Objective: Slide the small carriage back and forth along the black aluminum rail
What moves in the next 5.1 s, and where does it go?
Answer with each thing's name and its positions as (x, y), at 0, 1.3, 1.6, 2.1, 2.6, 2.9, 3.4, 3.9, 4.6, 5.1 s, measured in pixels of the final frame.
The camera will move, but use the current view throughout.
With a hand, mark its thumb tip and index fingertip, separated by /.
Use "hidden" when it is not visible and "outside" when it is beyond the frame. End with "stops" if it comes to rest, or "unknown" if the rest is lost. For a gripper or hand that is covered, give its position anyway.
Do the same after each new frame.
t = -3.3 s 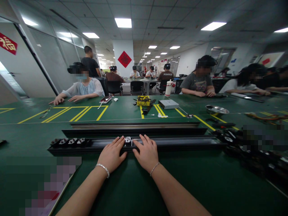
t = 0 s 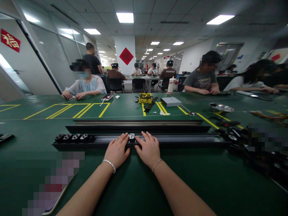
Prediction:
right hand: (136, 145)/(136, 137) (136, 146)/(136, 137) (137, 146)/(136, 137) (137, 146)/(136, 137) (137, 145)/(137, 137) (137, 145)/(137, 137) (137, 147)/(138, 136) (156, 147)/(157, 133) (158, 146)/(160, 134) (158, 145)/(160, 134)

